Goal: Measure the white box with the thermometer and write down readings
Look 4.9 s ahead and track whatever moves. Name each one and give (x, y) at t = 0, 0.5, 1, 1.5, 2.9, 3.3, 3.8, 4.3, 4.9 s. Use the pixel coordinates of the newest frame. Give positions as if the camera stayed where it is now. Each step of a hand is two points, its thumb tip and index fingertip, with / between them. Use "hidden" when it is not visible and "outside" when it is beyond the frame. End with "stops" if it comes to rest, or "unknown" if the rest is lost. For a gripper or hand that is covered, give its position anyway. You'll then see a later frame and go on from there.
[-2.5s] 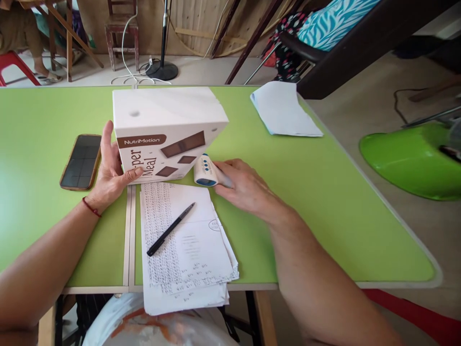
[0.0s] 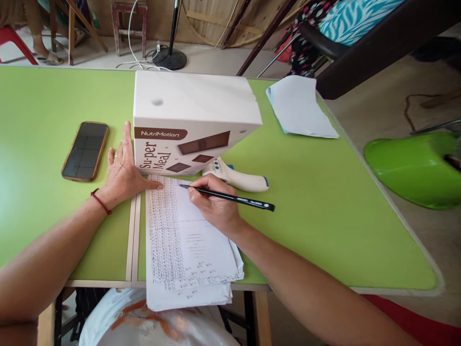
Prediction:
white NutriMotion box: (191, 127) (191, 127) (191, 127) (191, 127) (191, 127) (191, 127) (188, 128) (170, 107) (187, 139)
white and blue infrared thermometer: (231, 176) (231, 176) (231, 176) (231, 176) (231, 176) (231, 176) (222, 172) (242, 151) (203, 206)
black pen: (227, 197) (226, 197) (228, 196) (231, 195) (238, 203) (188, 225) (174, 235) stops
left hand: (165, 189)/(144, 133) (162, 188)/(142, 132) (162, 188)/(143, 131) (161, 187)/(142, 131) (161, 188)/(143, 130) (162, 188)/(144, 131) (165, 168)/(128, 107) (150, 158)/(122, 112) (158, 169)/(129, 122)
right hand: (191, 188)/(193, 195) (191, 188)/(193, 195) (192, 187)/(194, 194) (192, 188)/(195, 194) (199, 187)/(198, 191) (209, 200)/(202, 213) (228, 182)/(222, 162) (229, 172)/(241, 152) (192, 228)/(202, 230)

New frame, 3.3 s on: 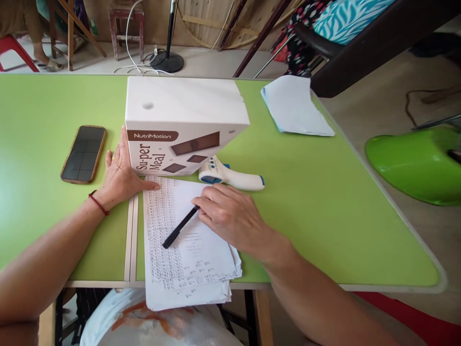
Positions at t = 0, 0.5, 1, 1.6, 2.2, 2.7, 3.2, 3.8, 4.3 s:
white NutriMotion box: (182, 131) (182, 130) (161, 112) (181, 141) (181, 141) (181, 139) (181, 139) (181, 140) (161, 114)
white and blue infrared thermometer: (227, 176) (219, 172) (239, 151) (199, 206) (194, 207) (192, 205) (193, 206) (193, 206) (246, 160)
black pen: (183, 224) (169, 234) stops
left hand: (160, 189)/(141, 133) (161, 169)/(125, 111) (145, 160)/(119, 116) (155, 170)/(127, 125) (156, 170)/(130, 123) (155, 170)/(130, 122) (156, 170)/(131, 123) (155, 171)/(129, 123) (141, 157)/(107, 104)
right hand: (206, 200)/(200, 213) (226, 182)/(219, 162) (226, 172)/(238, 152) (188, 228)/(199, 229) (181, 224)/(190, 224) (176, 223)/(186, 223) (175, 224)/(189, 225) (177, 223)/(187, 223) (227, 183)/(227, 177)

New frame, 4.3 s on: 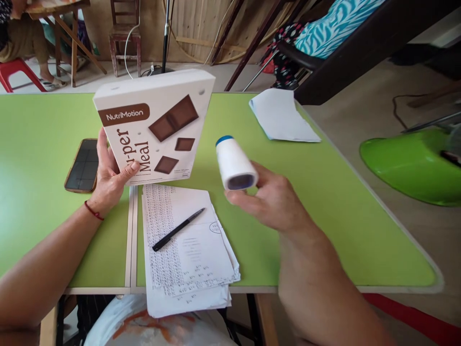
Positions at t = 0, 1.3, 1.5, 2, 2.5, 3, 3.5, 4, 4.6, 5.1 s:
white NutriMotion box: (156, 130) (167, 141) stops
white and blue infrared thermometer: (236, 167) (214, 181) stops
black pen: (179, 229) (248, 209) (224, 206) (217, 205) (214, 206) (215, 205) (217, 206) stops
left hand: (140, 167)/(108, 121) (158, 185)/(119, 131) (157, 182)/(118, 132) (160, 188)/(132, 138) (160, 188)/(138, 142) (159, 189)/(136, 142) (159, 189)/(134, 140) (158, 189)/(133, 138) (158, 188)/(134, 142) (158, 188)/(135, 143)
right hand: (221, 190)/(221, 184) (199, 200)/(202, 203) (186, 199)/(188, 200) (184, 197)/(188, 203) (183, 198)/(188, 204) (184, 197)/(188, 202) (184, 198)/(189, 203) (186, 198)/(190, 202) (189, 197)/(192, 203) (189, 197)/(193, 203)

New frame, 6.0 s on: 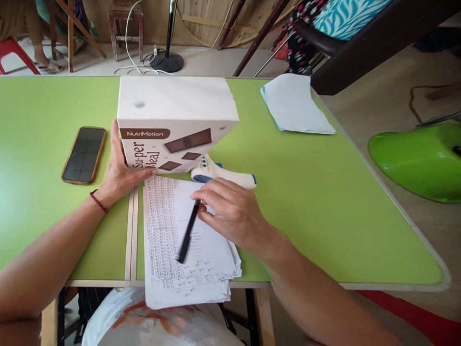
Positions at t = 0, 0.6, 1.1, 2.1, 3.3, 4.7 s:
white NutriMotion box: (173, 127) (156, 117) (165, 137) (173, 142) stops
white and blue infrared thermometer: (220, 173) (220, 173) (215, 171) (198, 209) (192, 208) (193, 208)
black pen: (189, 229) (172, 220) (164, 224) stops
left hand: (158, 175)/(127, 123) (144, 160)/(112, 115) (148, 164)/(126, 127) (152, 168)/(127, 130) (154, 168)/(130, 130) (154, 168)/(131, 129)
right hand: (205, 197)/(192, 205) (193, 207)/(189, 213) (216, 182)/(212, 158) (182, 222)/(192, 221) (174, 220)/(184, 222) (173, 219)/(184, 223)

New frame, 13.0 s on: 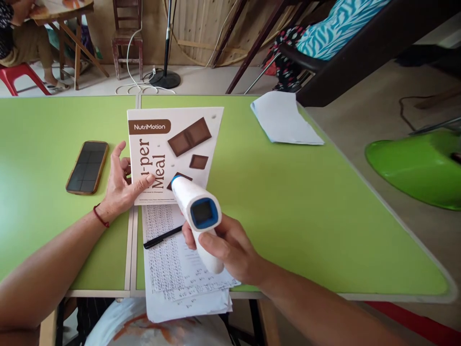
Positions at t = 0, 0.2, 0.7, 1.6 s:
right hand: (194, 234)/(191, 234) (190, 223)/(188, 226) (183, 229)/(184, 228) (180, 228)/(183, 230)

